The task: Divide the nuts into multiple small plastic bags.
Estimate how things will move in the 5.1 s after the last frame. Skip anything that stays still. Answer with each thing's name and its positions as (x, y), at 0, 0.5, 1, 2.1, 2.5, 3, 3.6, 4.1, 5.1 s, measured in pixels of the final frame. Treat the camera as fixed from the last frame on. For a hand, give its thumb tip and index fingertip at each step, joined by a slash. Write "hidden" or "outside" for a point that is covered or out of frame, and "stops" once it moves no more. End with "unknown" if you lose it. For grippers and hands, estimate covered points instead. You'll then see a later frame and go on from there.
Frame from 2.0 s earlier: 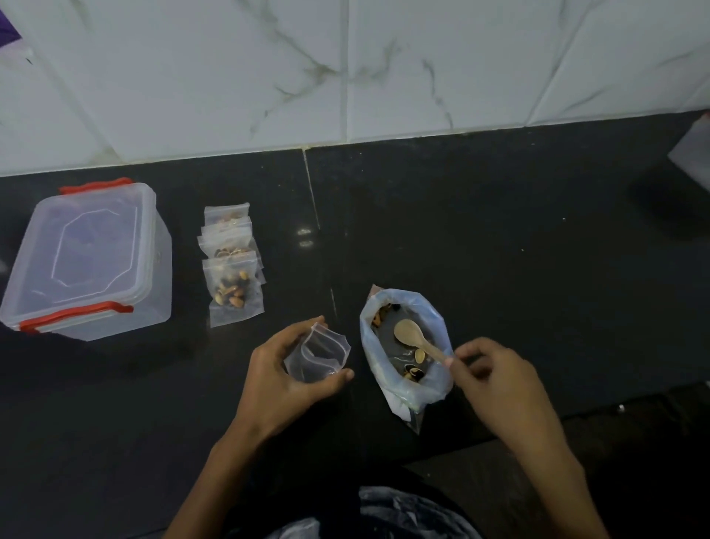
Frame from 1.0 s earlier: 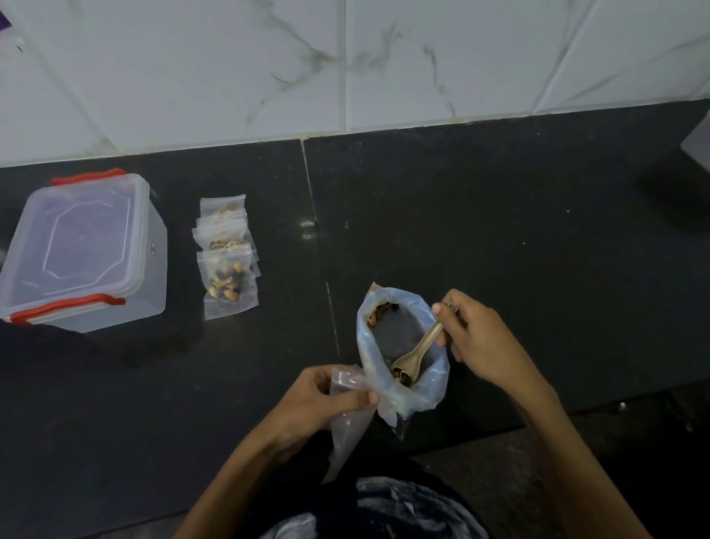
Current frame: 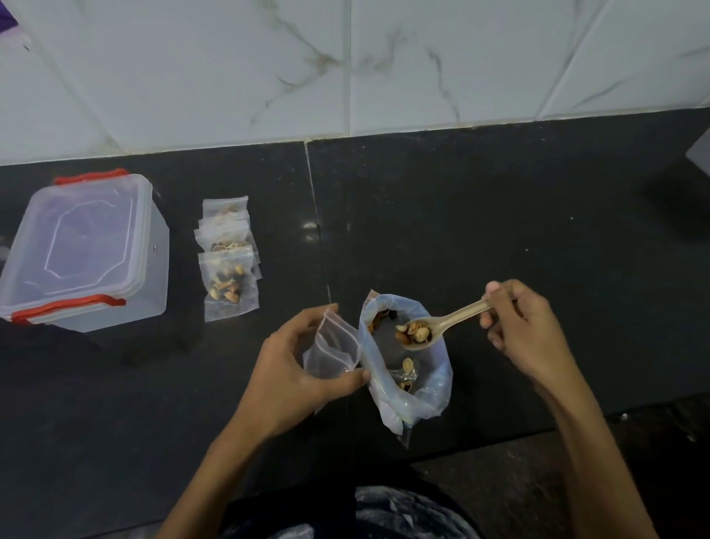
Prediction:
small clear zip bag: (332, 352) (350, 339) (333, 356) (355, 425) (322, 379) (354, 347) (343, 357) (343, 415) (351, 409)
beige spoon: (451, 319) (401, 307) (460, 329) (418, 347) (436, 338) (416, 296) (444, 314) (427, 362) (418, 354)
left hand: (375, 386)/(347, 311) (393, 359)/(362, 293) (364, 367)/(351, 323) (375, 407)/(388, 398) (345, 392)/(345, 349) (384, 368)/(366, 308) (371, 374)/(352, 321) (366, 427)/(369, 401) (368, 421)/(372, 391)
right hand: (488, 279)/(477, 303) (415, 281)/(418, 295) (488, 289)/(484, 316) (436, 307)/(431, 336) (473, 299)/(459, 324) (459, 254)/(444, 279) (486, 284)/(469, 300) (441, 323)/(441, 347) (439, 312)/(431, 340)

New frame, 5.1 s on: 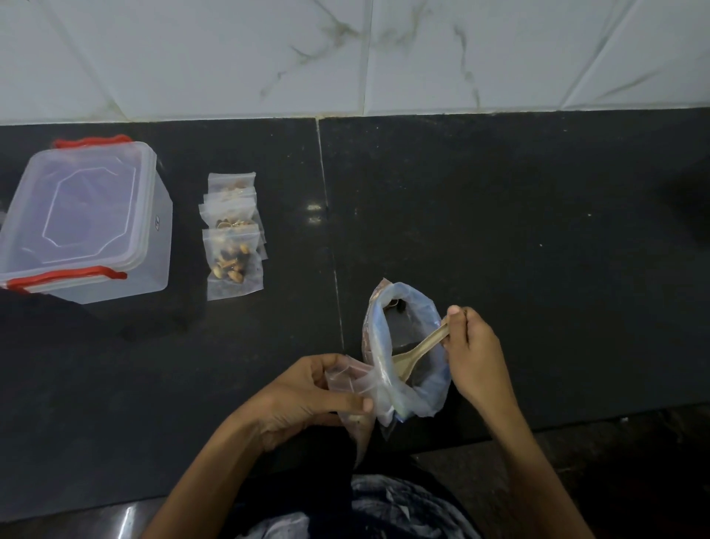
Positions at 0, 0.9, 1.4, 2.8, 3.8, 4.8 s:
small clear zip bag: (355, 398) (352, 393) (349, 359) (355, 372) (351, 364) (354, 347)
beige spoon: (425, 346) (435, 327) (417, 314) (434, 352) (434, 329) (468, 318)
left hand: (373, 411)/(377, 381) (375, 414)/(370, 374) (379, 384)/(354, 306) (376, 402)/(366, 359) (384, 394)/(366, 351) (375, 370)/(363, 314)
right hand: (450, 304)/(439, 332) (467, 280)/(455, 303) (462, 280)/(440, 296) (463, 326)/(451, 347) (473, 314)/(458, 325) (544, 313)/(512, 324)

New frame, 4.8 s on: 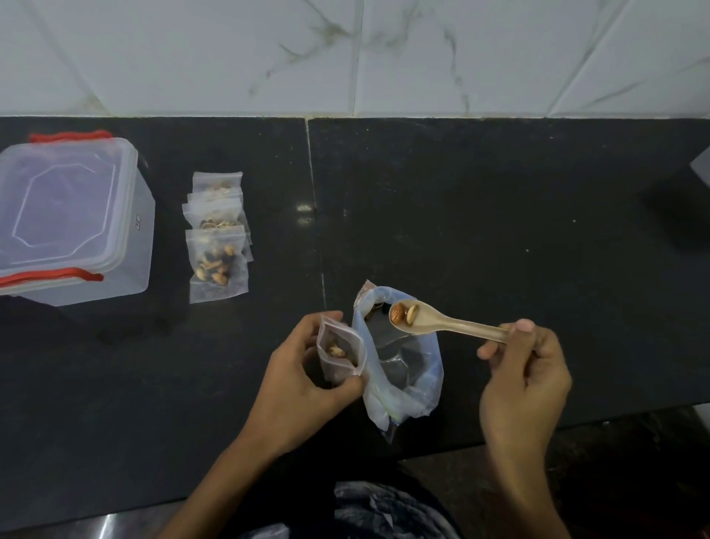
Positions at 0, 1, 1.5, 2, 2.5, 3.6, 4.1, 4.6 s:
small clear zip bag: (341, 353) (339, 348) (331, 346) (323, 346) (278, 332) (191, 361) (216, 350) (220, 356)
beige spoon: (455, 325) (396, 337) (437, 341) (435, 364) stops
left hand: (361, 376)/(350, 319) (369, 364)/(340, 301) (365, 361)/(332, 301) (354, 351)/(325, 301) (309, 323)/(292, 283) (193, 316)/(205, 306) (174, 306)/(190, 309) (177, 311)/(204, 307)
right hand: (530, 320)/(499, 331) (441, 360)/(427, 347) (479, 314)/(462, 334) (436, 358)/(460, 350) (294, 347)/(293, 315) (206, 311)/(198, 310) (235, 291)/(219, 302) (213, 307)/(203, 318)

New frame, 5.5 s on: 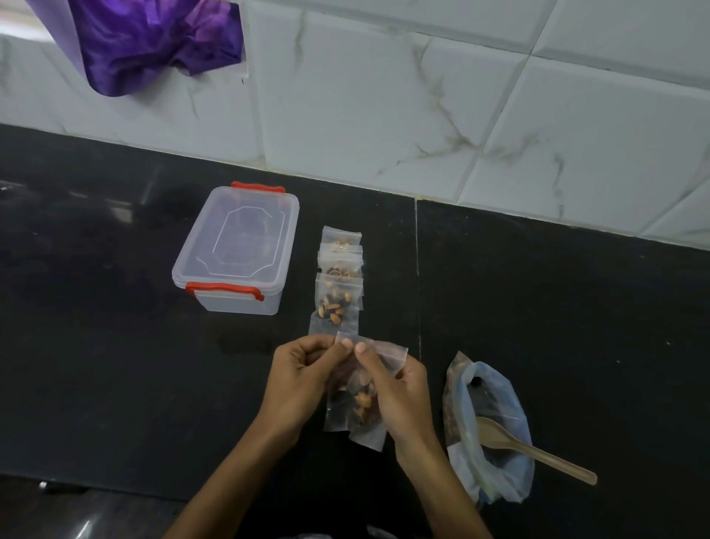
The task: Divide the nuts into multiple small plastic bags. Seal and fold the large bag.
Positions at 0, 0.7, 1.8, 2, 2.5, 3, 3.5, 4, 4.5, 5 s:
small clear zip bag: (362, 392) (351, 380) (343, 381) (348, 378) (341, 373) (335, 344) (333, 328) stops
left hand: (349, 344)/(360, 346) (340, 341)/(349, 341) (328, 335)/(348, 351) (334, 343)/(345, 341) (317, 391)/(325, 359) (309, 379)/(322, 327) (314, 345)/(323, 310) (313, 354)/(315, 317) (388, 403)/(391, 357) (477, 446)/(449, 403)
right hand: (358, 345)/(350, 347) (361, 342)/(353, 344) (363, 343)/(353, 351) (368, 350)/(359, 353) (357, 407)/(377, 344) (354, 359)/(366, 325) (356, 334)/(349, 320) (360, 346)/(355, 331) (410, 377)/(410, 364) (553, 427)/(556, 419)

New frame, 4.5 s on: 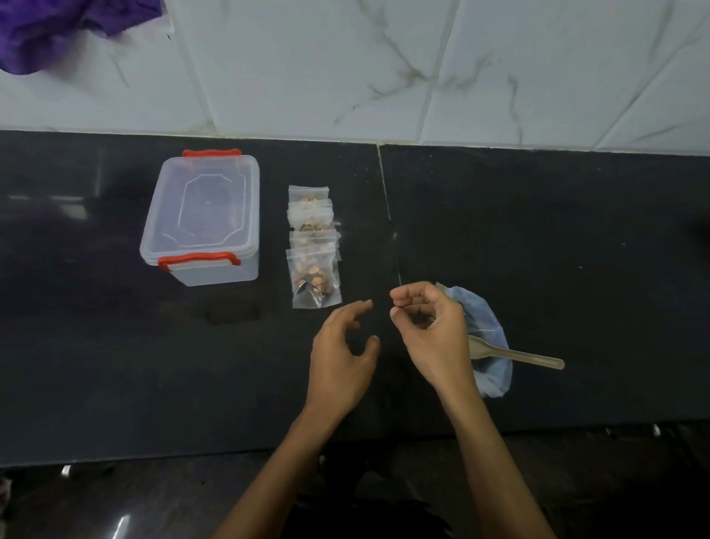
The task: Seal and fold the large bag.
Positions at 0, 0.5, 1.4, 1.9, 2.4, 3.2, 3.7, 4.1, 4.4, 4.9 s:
beige spoon: (509, 355) (515, 356) (537, 339) (509, 347) stops
large blue-rimmed plastic bag of nuts: (479, 339) (479, 339) (452, 347) (438, 342) (434, 328) (423, 345) (428, 346) (419, 347) (419, 338) (419, 332)
left hand: (376, 335)/(372, 294) (460, 356)/(432, 326) (432, 351)/(420, 337) (415, 347)/(404, 333) (407, 310)/(420, 327) (403, 277)/(416, 308) (415, 287)/(407, 290) (418, 287)/(409, 291) (411, 266)/(397, 287) (371, 295)/(372, 288)
right hand: (393, 308)/(390, 295) (524, 328)/(526, 321) (547, 347)/(550, 337) (516, 336)/(521, 320) (478, 308)/(457, 312) (449, 280)/(435, 302) (438, 307)/(433, 298) (444, 298)/(451, 297) (432, 297)/(448, 291) (467, 297)/(471, 288)

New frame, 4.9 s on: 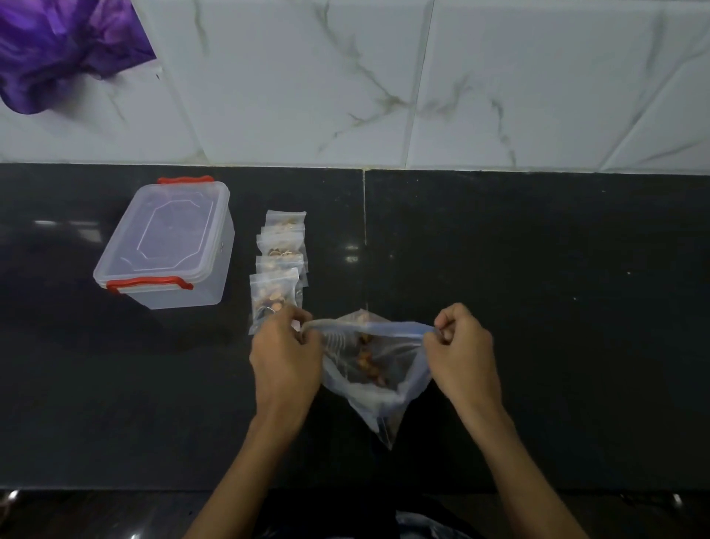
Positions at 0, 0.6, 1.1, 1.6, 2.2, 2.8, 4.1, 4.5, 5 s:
large blue-rimmed plastic bag of nuts: (373, 367) (372, 365) (366, 365) (369, 361) (369, 379) (378, 375) (404, 387) (393, 399) (393, 384)
left hand: (315, 324)/(316, 317) (337, 387)/(327, 386) (355, 392)/(335, 374) (374, 402)/(360, 376) (364, 395)/(352, 371) (348, 376)/(342, 351) (379, 322)/(377, 328) (383, 322)/(371, 317) (368, 297)/(366, 294)
right hand: (424, 330)/(427, 320) (417, 378)/(422, 372) (395, 395)/(415, 359) (406, 409)/(404, 364) (403, 392)/(395, 369) (414, 361)/(413, 339) (400, 330)/(398, 316) (385, 330)/(398, 316) (402, 313)/(401, 301)

